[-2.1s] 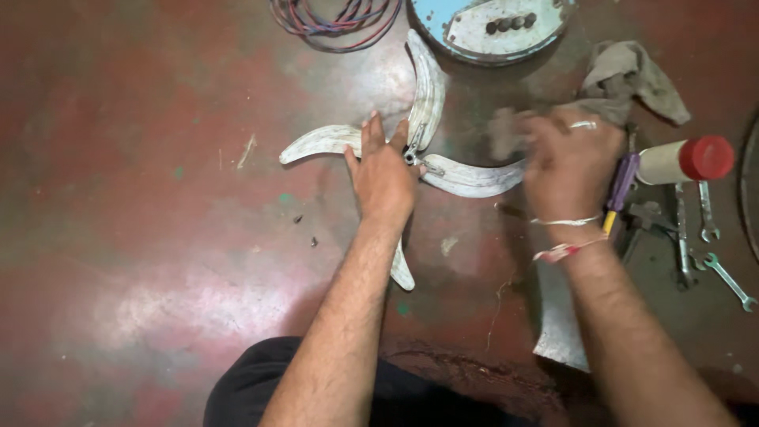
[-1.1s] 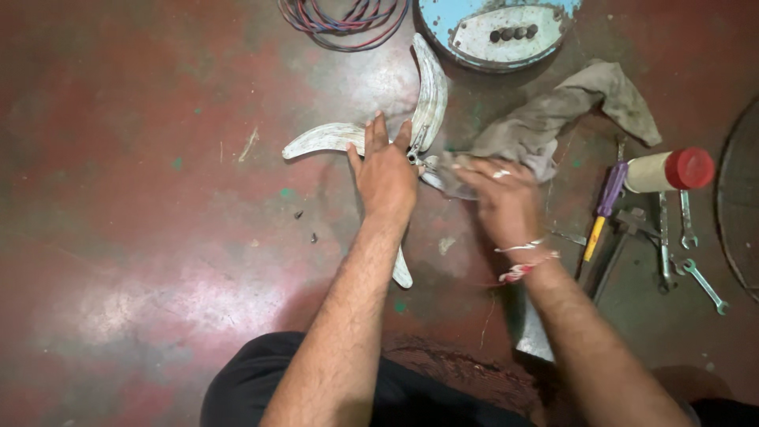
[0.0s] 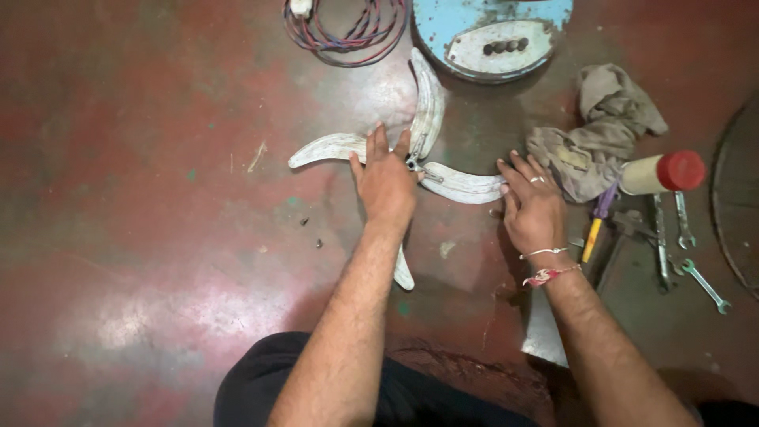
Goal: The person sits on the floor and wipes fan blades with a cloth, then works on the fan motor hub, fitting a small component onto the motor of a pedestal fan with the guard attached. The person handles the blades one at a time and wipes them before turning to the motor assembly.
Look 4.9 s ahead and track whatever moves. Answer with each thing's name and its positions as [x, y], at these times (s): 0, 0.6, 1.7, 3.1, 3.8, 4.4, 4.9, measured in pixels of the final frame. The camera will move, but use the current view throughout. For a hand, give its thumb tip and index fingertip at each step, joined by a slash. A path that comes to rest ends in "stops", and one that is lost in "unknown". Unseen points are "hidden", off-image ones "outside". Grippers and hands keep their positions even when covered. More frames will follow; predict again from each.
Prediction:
thin dark brown strip: hidden [499, 214] [572, 101] hidden hidden hidden hidden
left hand: [422, 177]/[406, 131] [414, 184]/[399, 144] [491, 129]/[497, 39] unknown
right hand: [505, 188]/[501, 163] [502, 219]/[508, 211] [570, 107]/[579, 90] outside unknown

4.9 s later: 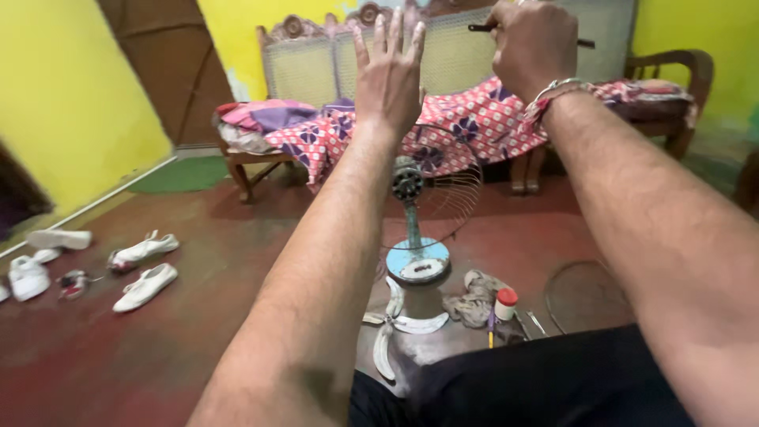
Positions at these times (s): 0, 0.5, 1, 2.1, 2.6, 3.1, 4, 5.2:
thin dark brown strip: [498, 31] [456, 91] [461, 143] [426, 229] [425, 226] [430, 235] [447, 257] [448, 240]
blue-based fan with motor and wire guard: [408, 190] [408, 190] [408, 190] [412, 194] [416, 196] [423, 207] [431, 226] [429, 226]
left hand: [412, 80]/[418, 15] [371, 101]/[383, 41] [433, 140]/[439, 104] [409, 232]/[409, 217] [405, 228]/[408, 214] [407, 235]/[411, 228] [413, 275]/[420, 253] [436, 245]/[405, 228]
right hand: [497, 30]/[492, 26] [459, 90]/[452, 87] [465, 149]/[458, 147] [436, 230]/[430, 227] [429, 230]/[422, 221] [430, 239]/[426, 233] [437, 261]/[448, 254] [449, 240]/[447, 234]

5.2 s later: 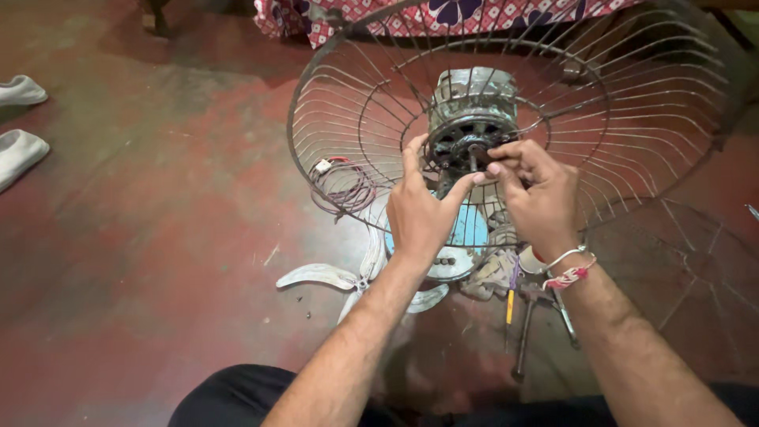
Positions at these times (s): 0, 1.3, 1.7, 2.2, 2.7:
left hand: [476, 174]/[424, 134] [474, 167]/[425, 152] [484, 161]/[489, 165] [484, 165]/[484, 164] [478, 169]/[482, 166]

